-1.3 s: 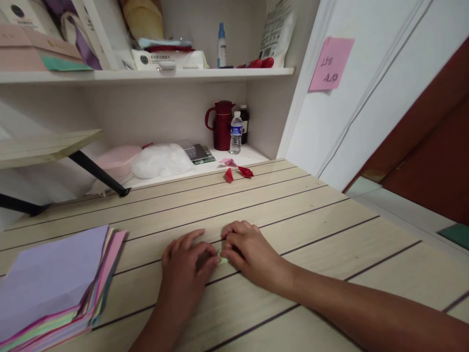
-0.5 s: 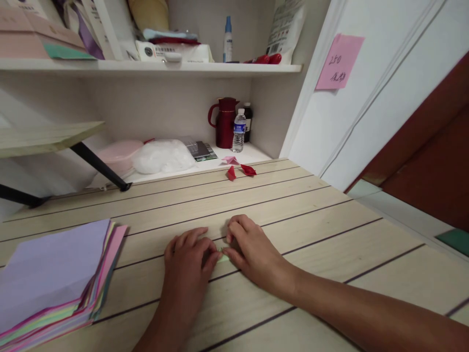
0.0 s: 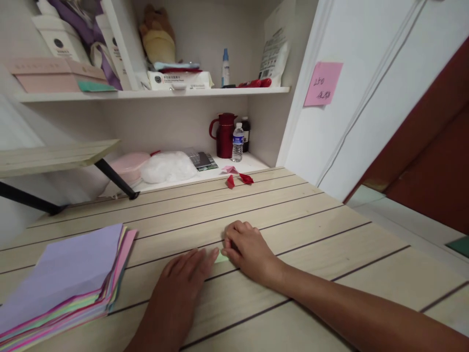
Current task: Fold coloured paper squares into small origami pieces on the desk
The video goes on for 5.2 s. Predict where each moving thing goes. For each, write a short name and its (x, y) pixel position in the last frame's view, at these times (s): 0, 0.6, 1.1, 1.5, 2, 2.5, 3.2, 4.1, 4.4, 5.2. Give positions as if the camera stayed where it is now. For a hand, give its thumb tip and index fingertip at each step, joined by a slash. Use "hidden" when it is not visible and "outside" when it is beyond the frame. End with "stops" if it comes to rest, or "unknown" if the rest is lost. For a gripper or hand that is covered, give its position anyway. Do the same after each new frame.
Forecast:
small light green origami piece: (221, 256) (225, 255) (222, 256) (223, 255) (221, 256) (220, 255) (213, 258) (218, 242) (229, 226) (218, 238)
left hand: (186, 280)/(217, 254) (187, 282)/(220, 261) (191, 282)/(221, 261) (194, 282)/(221, 261) (196, 280)/(224, 262) (193, 278)/(220, 262) (200, 269)/(201, 243) (211, 242)/(212, 235) (221, 235)/(219, 231) (225, 245)/(224, 234)
right hand: (226, 250)/(228, 250) (242, 254)/(222, 244) (237, 274)/(225, 258) (238, 273)/(228, 259) (237, 274)/(228, 262) (230, 267)/(228, 254) (225, 263)/(224, 262) (220, 242)/(224, 244) (235, 227)/(235, 232) (226, 239)/(226, 242)

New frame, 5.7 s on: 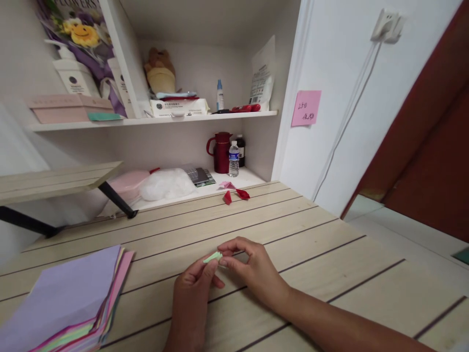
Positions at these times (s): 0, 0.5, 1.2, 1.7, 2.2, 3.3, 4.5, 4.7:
small light green origami piece: (213, 257) (215, 258) (219, 267) (224, 259) (222, 255) (220, 257) (213, 258) (213, 259)
left hand: (218, 258)/(219, 256) (217, 257)/(221, 266) (223, 263)/(224, 279) (223, 264)/(223, 266) (213, 259)/(215, 258) (216, 259)/(215, 257) (212, 257)/(213, 272) (210, 257)/(210, 277)
right hand: (221, 259)/(220, 253) (215, 260)/(217, 259) (218, 263)/(225, 267) (226, 255)/(229, 262) (224, 251)/(230, 259) (223, 254)/(228, 260) (224, 260)/(221, 249) (223, 262)/(224, 260)

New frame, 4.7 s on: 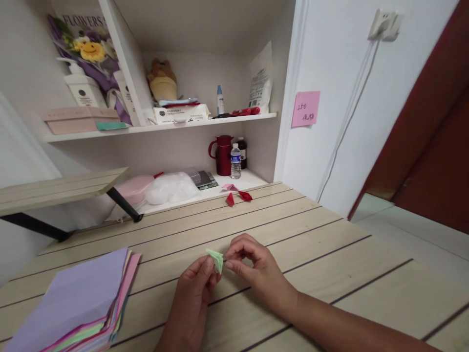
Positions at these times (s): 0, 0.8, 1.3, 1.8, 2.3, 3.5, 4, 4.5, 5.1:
small light green origami piece: (216, 259) (218, 256) (230, 258) (228, 268) (231, 273) (222, 255) (221, 256) (222, 268) (222, 268)
left hand: (214, 258)/(214, 277) (216, 260)/(219, 261) (225, 271)/(227, 261) (223, 270)/(228, 268) (228, 272)/(232, 274) (209, 258)/(208, 261) (208, 258)/(208, 260) (208, 275)/(209, 260) (199, 278)/(201, 261)
right hand: (226, 262)/(227, 260) (228, 260)/(225, 262) (238, 255)/(234, 258) (235, 264)/(232, 269) (236, 267)/(233, 273) (237, 250)/(239, 258) (236, 251)/(240, 261) (239, 270)/(233, 255) (243, 274)/(229, 250)

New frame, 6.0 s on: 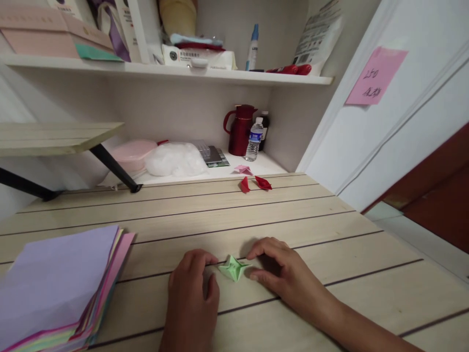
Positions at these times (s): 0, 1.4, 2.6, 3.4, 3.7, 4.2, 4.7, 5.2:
left hand: (207, 279)/(216, 265) (218, 276)/(223, 266) (219, 279)/(228, 273) (217, 276)/(226, 275) (218, 276)/(226, 275) (217, 275)/(226, 275) (219, 274)/(226, 268) (226, 275)/(230, 274)
right hand: (251, 272)/(249, 263) (246, 274)/(246, 267) (236, 274)/(232, 266) (242, 270)/(236, 274) (243, 272)/(237, 269) (244, 267)/(239, 273) (246, 263)/(243, 275) (241, 271)/(235, 260)

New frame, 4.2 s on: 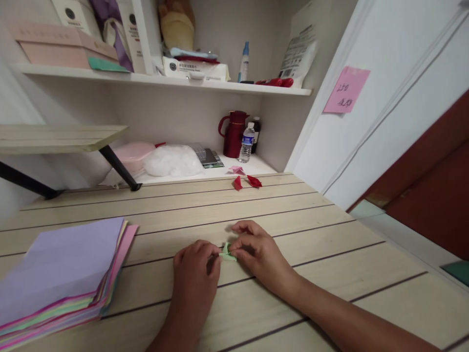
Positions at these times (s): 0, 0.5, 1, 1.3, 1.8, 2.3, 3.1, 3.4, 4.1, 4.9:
small light green origami piece: (227, 253) (230, 252) (229, 248) (232, 238) (229, 243) (226, 246) (229, 246) (230, 247) (229, 248) (229, 253)
left hand: (213, 259)/(221, 258) (215, 258)/(221, 253) (220, 257)/(224, 256) (218, 254)/(222, 254) (225, 258)/(221, 252) (217, 252)/(220, 249) (216, 245)/(217, 249) (216, 247)/(217, 254) (222, 254)/(222, 255) (214, 257)/(228, 249)
right hand: (236, 250)/(232, 255) (238, 247)/(235, 256) (234, 254)/(229, 244) (253, 235)/(245, 220) (247, 232)/(245, 251) (238, 247)/(227, 239) (243, 241)/(244, 245) (246, 242)/(247, 246) (239, 245)/(242, 251) (244, 246)/(243, 253)

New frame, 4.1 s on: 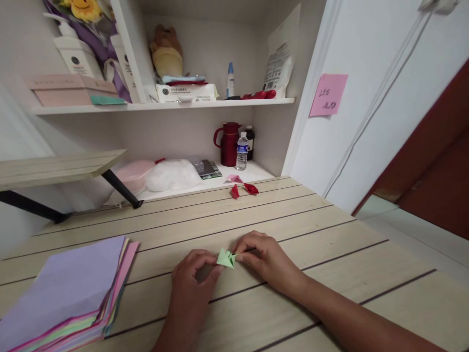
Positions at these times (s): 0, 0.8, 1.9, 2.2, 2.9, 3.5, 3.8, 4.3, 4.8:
left hand: (219, 266)/(220, 267) (212, 269)/(226, 260) (212, 273)/(228, 270) (214, 268)/(224, 271) (214, 269)/(222, 269) (217, 267)/(223, 273) (218, 269)/(225, 273) (216, 269)/(221, 270) (214, 265)/(219, 271)
right hand: (236, 255)/(238, 261) (241, 256)/(240, 264) (242, 257)/(240, 261) (242, 256)/(241, 261) (243, 256)/(241, 260) (240, 264)/(226, 257) (240, 263)/(227, 254) (239, 258)/(234, 258) (239, 258)/(242, 262)

